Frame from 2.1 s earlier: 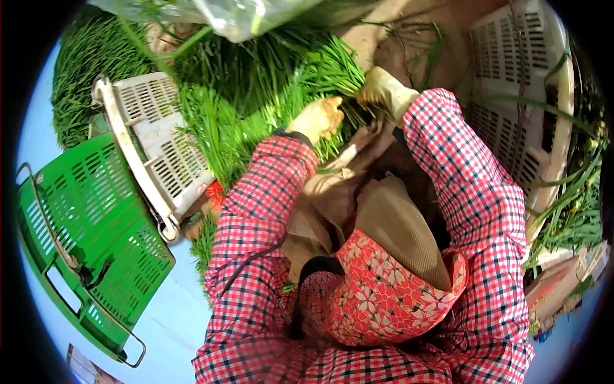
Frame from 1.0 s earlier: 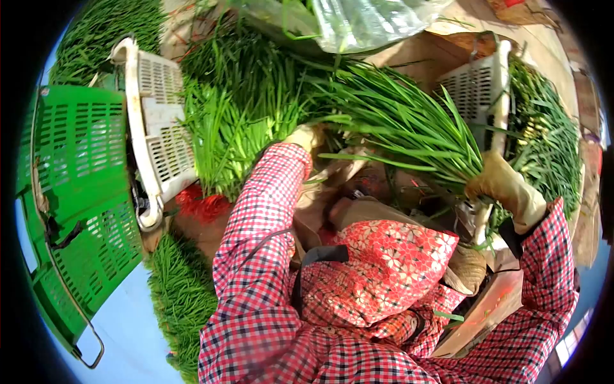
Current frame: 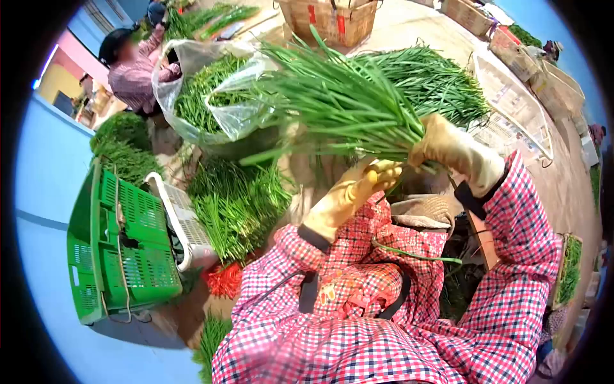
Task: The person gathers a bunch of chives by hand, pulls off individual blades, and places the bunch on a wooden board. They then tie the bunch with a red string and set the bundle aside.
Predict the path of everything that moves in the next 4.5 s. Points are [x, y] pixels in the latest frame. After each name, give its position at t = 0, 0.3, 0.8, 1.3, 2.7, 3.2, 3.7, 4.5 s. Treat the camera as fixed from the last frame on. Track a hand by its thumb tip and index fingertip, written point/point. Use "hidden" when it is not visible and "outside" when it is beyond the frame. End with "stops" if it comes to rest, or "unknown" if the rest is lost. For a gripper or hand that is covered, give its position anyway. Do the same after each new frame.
bunch of green chives: [345, 108] [360, 128] [371, 94] [370, 66] [481, 220] [467, 238] [468, 234] [469, 239]
left hand: [369, 179]/[387, 157] [410, 186]/[423, 173] [434, 205]/[434, 183] [419, 192]/[417, 175] [420, 255]/[431, 252] [407, 264]/[423, 254] [409, 261]/[422, 252] [413, 268]/[427, 253]
right hand: [412, 160]/[405, 153] [408, 188]/[417, 173] [406, 199]/[438, 172] [387, 189]/[421, 170] [512, 276]/[497, 271] [520, 306]/[510, 297] [551, 341]/[547, 329] [519, 271]/[509, 264]

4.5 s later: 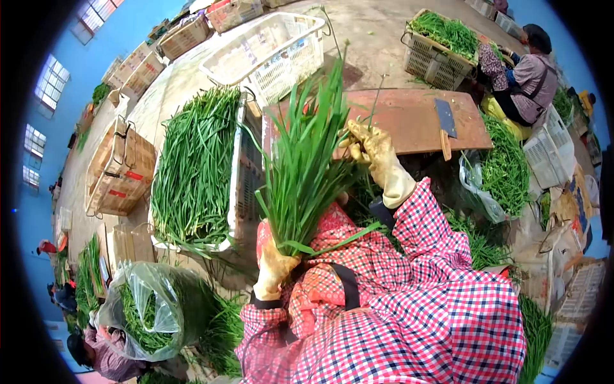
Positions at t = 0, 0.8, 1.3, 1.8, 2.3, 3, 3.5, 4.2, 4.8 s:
bunch of green chives: [302, 178] [306, 178] [304, 173] [306, 176] [307, 175] [306, 172] [311, 168] [316, 175] [335, 171]
small handful of chive stalks: hidden [434, 126] [419, 152] [363, 139] [450, 90] [475, 151] [392, 128] [419, 123] [528, 217]
left hand: [304, 248]/[297, 229] [301, 247]/[297, 230] [302, 246]/[298, 229] [301, 248]/[296, 228] [299, 247]/[292, 228] [300, 248]/[294, 229] [306, 246]/[299, 227] [306, 247]/[298, 226] [314, 233]/[311, 217]
right hand: [352, 124]/[344, 134] [491, 66]/[479, 68] [424, 75]/[414, 94] [337, 79]/[327, 92] [534, 32]/[514, 23] [502, 69]/[491, 77] [381, 61]/[366, 69] [430, 39]/[423, 47] [593, 127]/[581, 124]

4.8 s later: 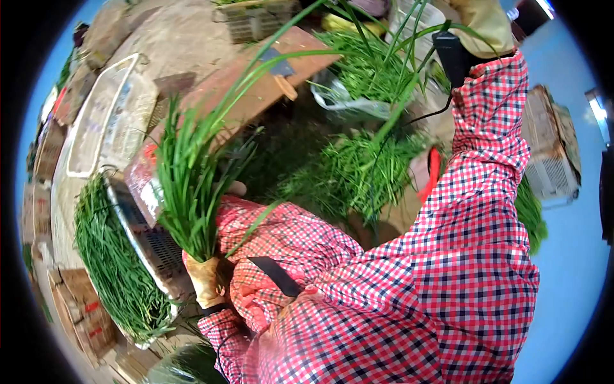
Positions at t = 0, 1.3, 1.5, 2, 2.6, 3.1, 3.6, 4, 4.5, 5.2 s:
bunch of green chives: [192, 182] [187, 186] [188, 187] [177, 185] [179, 183] [184, 179] [181, 179] [177, 181] [179, 182] [183, 184]
small handful of chive stalks: [408, 82] [439, 140] hidden hidden hidden hidden hidden hidden hidden hidden
single chive stalk: hidden hidden hidden hidden [190, 114] [212, 102] [262, 108] [370, 130] hidden hidden
right hand: outside [482, 92]/[471, 93] [473, 83]/[468, 78] [404, 73]/[402, 71] [218, 64]/[209, 66] [254, 21]/[227, 32] outside [462, 27]/[458, 26] [211, 151]/[207, 155] [206, 129]/[203, 136]

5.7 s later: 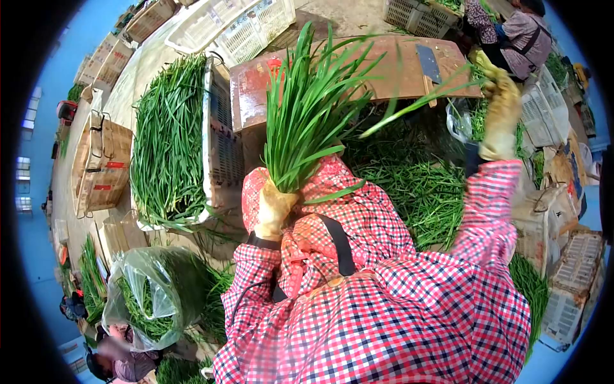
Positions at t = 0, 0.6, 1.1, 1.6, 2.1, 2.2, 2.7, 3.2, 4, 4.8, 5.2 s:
bunch of green chives: [302, 120] [265, 113] [246, 112] [264, 107] [290, 117] [289, 121] [305, 148] [327, 92] [417, 48] [412, 37] [467, 107]
left hand: [298, 189]/[290, 174] [276, 193]/[282, 172] [265, 199]/[274, 172] [279, 214]/[279, 189] [291, 229]/[297, 207] [291, 240]/[297, 218] [288, 244]/[294, 221] [309, 195]/[319, 152] [308, 123]/[311, 105] [327, 83]/[323, 61] unknown
right hand: [502, 73]/[491, 67] [545, 160]/[540, 155] [423, 152]/[416, 148] [281, 117]/[272, 114] [321, 94]/[259, 81] [325, 101]/[257, 86] [322, 93]/[290, 80] outside/[332, 5] outside outside unknown

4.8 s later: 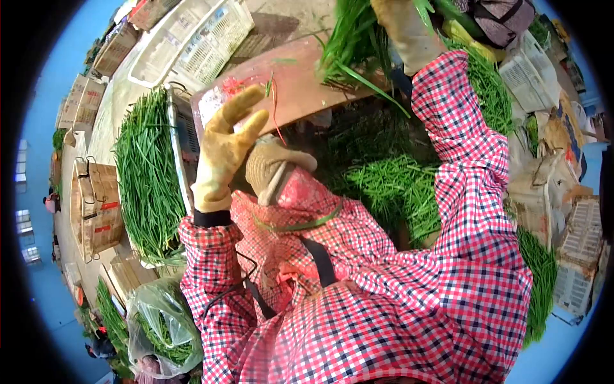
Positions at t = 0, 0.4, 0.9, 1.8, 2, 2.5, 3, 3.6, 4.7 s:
bunch of green chives: [353, 34] [428, 100] [486, 186] [422, 135] [416, 125] [422, 57] [370, 14] [342, 41] [165, 128]

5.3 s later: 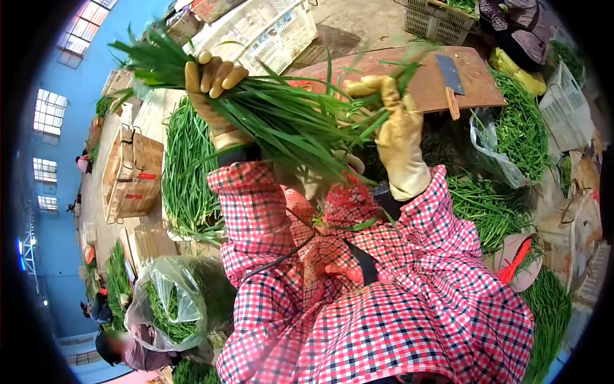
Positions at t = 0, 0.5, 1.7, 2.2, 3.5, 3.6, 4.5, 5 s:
bunch of green chives: [257, 106] [264, 127] [257, 155] [255, 172] [256, 169] [255, 168] [264, 170] [272, 175]
few loose chive leaves: [389, 101] [426, 139] hidden hidden hidden hidden hidden hidden
left hand: [186, 66]/[201, 59] [173, 83]/[181, 84] [156, 141]/[161, 136] [159, 154]/[169, 150] [157, 160]/[165, 154] [156, 160]/[163, 153] [163, 155]/[171, 150] [170, 161]/[176, 157]
right hand: [392, 83]/[365, 85] [422, 143]/[423, 138] [362, 154]/[347, 142] [348, 191]/[323, 165] [383, 176]/[377, 171] [386, 164]/[370, 153] [407, 189]/[407, 171] [381, 180]/[376, 180]

